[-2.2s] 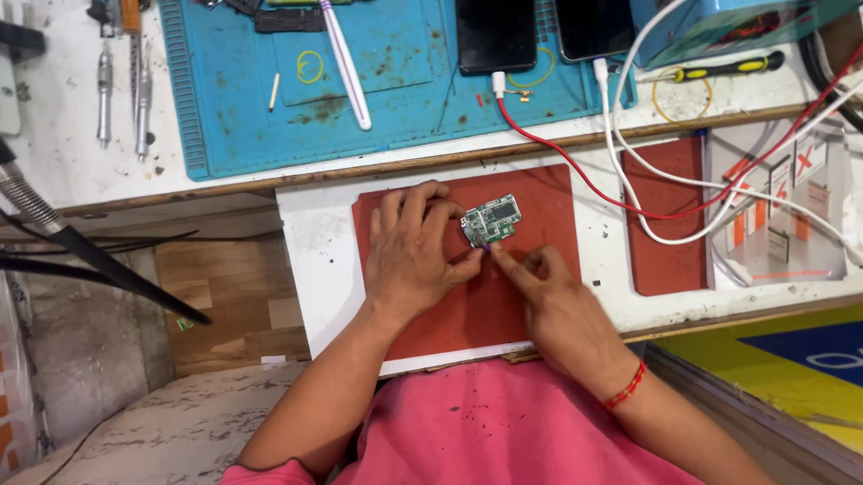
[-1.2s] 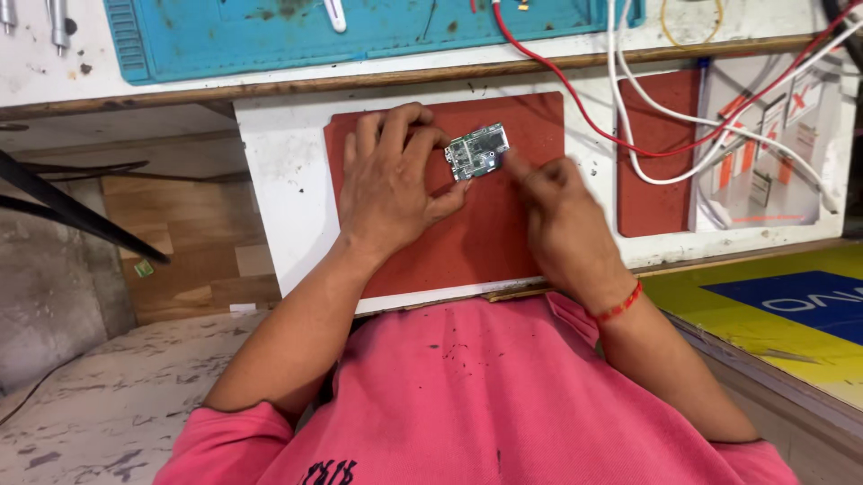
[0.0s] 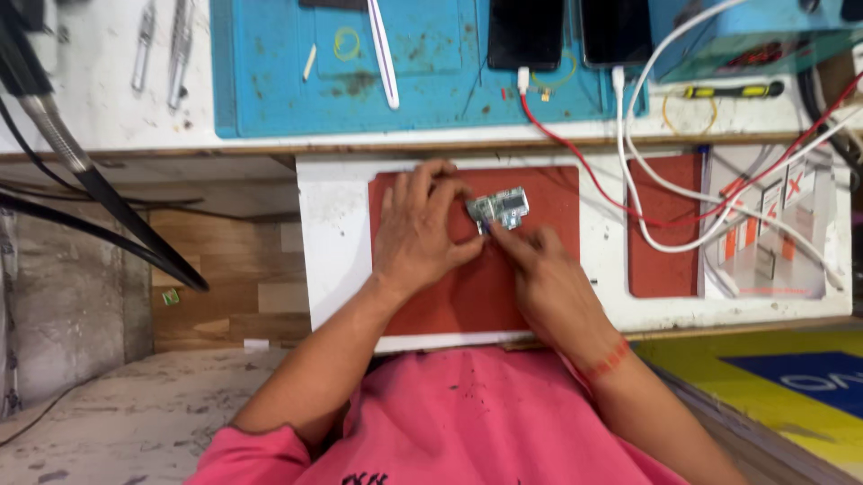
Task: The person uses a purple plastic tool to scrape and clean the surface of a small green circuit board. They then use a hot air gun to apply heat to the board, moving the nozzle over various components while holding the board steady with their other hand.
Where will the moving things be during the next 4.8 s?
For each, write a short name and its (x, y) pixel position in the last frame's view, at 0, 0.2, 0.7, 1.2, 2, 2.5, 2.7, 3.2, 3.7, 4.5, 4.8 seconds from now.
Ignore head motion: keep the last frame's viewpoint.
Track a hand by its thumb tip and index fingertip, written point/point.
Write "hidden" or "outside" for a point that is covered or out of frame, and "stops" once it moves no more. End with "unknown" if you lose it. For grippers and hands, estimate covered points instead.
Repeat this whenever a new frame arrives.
purple and teal toothbrush: (489, 225) (496, 226) (509, 223) (530, 210) (494, 227) (494, 233) (499, 231) (493, 233) (521, 207) (529, 211) (514, 227)
right hand: (524, 264)/(492, 219) (534, 265)/(497, 223) (544, 266)/(512, 222) (559, 258)/(537, 212) (538, 270)/(502, 226) (533, 276)/(504, 235) (539, 279)/(505, 231) (538, 280)/(503, 235) (551, 255)/(526, 210) (556, 255)/(537, 208) (549, 273)/(517, 228)

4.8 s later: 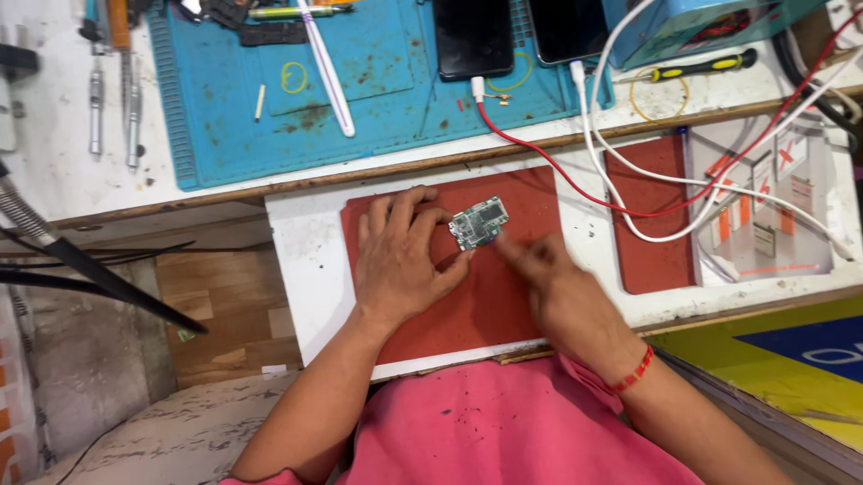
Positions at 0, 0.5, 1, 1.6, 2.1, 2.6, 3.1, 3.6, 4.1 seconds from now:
purple and teal toothbrush: (496, 237) (475, 248) (490, 249) (505, 216) (497, 235) (472, 242) (577, 212) (574, 227) (580, 261)
black hot air gun: outside outside outside outside outside outside outside outside (425, 276)
left hand: (462, 259)/(444, 221) (464, 257)/(444, 219) (464, 255)/(443, 219) (465, 260)/(445, 222) (466, 260)/(446, 221) (465, 257)/(443, 219) (111, 142)/(12, 134) outside (425, 379)/(396, 381)
right hand: (538, 280)/(499, 238) (524, 288)/(484, 246) (535, 296)/(496, 250) (543, 257)/(510, 216) (539, 286)/(504, 240) (518, 279)/(479, 241) (583, 240)/(595, 214) (590, 249)/(608, 216) (453, 280)/(462, 234)

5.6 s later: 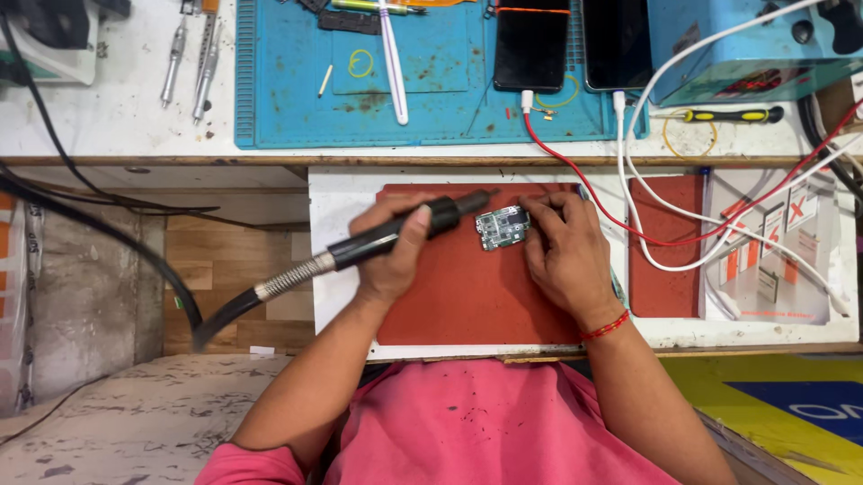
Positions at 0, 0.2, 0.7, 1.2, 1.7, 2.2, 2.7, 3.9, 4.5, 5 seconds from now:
black hot air gun: (405, 229) (403, 233) (399, 237) (394, 223) (389, 218) (394, 221) (417, 235) (398, 227) (407, 243) (415, 243)
small green circuit board: (503, 226) (499, 226) (501, 229) (492, 207) (500, 215) (500, 223) (495, 217) stops
left hand: (433, 225)/(438, 214) (422, 226)/(435, 216) (420, 223)/(431, 218) (420, 210)/(431, 206) (416, 200)/(423, 192) (421, 209)/(427, 197) (448, 229)/(444, 210) (431, 212)/(433, 199) (442, 234)/(441, 223) (441, 232)/(443, 216)
right hand: (531, 228)/(522, 200) (531, 229)/(525, 201) (533, 236)/(527, 199) (526, 210)/(524, 187) (528, 218)/(523, 189) (529, 226)/(524, 198) (526, 220)/(516, 192) stops

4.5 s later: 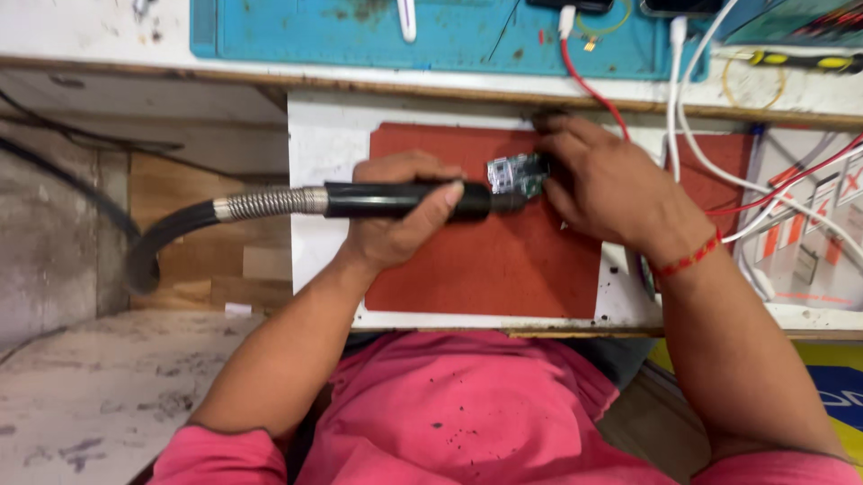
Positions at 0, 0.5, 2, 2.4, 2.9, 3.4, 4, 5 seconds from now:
black hot air gun: (411, 199) (414, 201) (403, 190) (410, 197) (396, 184) (394, 185) (400, 201) (398, 182)
left hand: (454, 192)/(453, 179) (454, 188)/(457, 169) (445, 175)/(447, 160) (455, 186)/(454, 170) (436, 163)/(437, 146) (434, 164)/(435, 148) (444, 189)/(442, 169) (438, 169)/(439, 146)

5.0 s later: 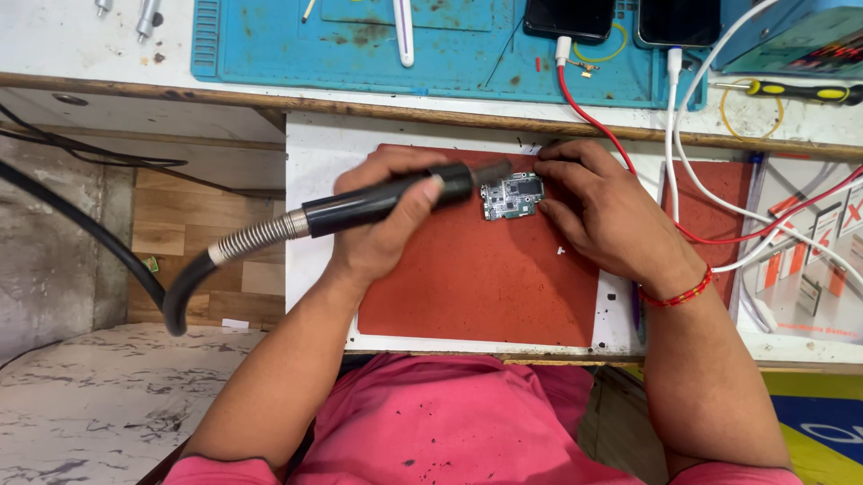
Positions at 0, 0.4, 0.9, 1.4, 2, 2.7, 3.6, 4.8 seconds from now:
black hot air gun: (394, 198) (389, 194) (386, 188) (396, 203) (399, 209) (394, 190) (408, 241) (379, 163)
small green circuit board: (512, 195) (511, 194) (512, 193) (518, 195) (518, 196) (519, 189) (513, 223) (514, 171)
left hand: (433, 187)/(436, 165) (429, 178)/(431, 163) (424, 169)/(427, 158) (436, 187)/(439, 172) (442, 197)/(443, 178) (437, 175)/(437, 157) (444, 236)/(447, 223) (417, 142)/(422, 136)
right hand: (543, 208)/(536, 163) (541, 206)/(536, 167) (542, 209)/(533, 164) (548, 199)/(540, 163) (547, 205)/(540, 166) (551, 199)/(546, 161) (546, 233)/(537, 198) (548, 178)/(539, 138)

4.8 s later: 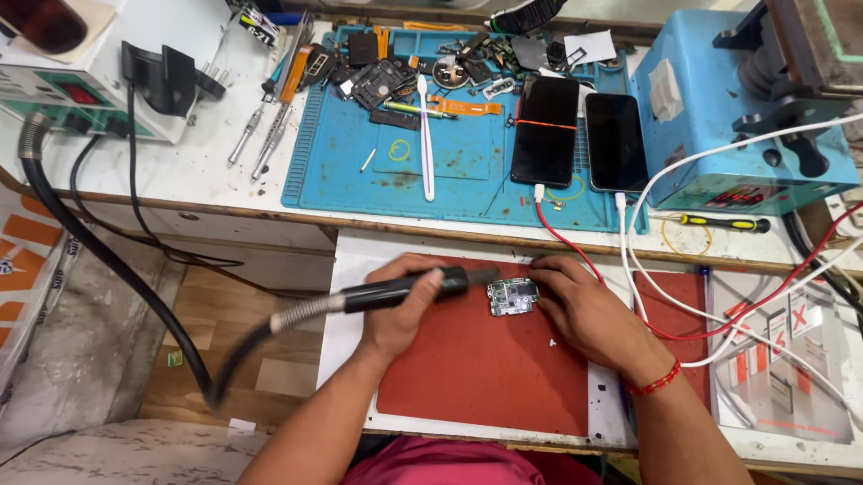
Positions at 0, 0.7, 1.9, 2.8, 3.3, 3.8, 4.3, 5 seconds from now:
black hot air gun: (410, 288) (409, 289) (407, 289) (416, 299) (419, 297) (422, 306) (430, 313) (419, 306)
left hand: (439, 274)/(442, 269) (435, 277)/(440, 269) (436, 277)/(439, 269) (449, 288)/(447, 275) (450, 287)/(453, 277) (455, 301)/(456, 289) (463, 310)/(463, 297) (450, 300)/(449, 286)

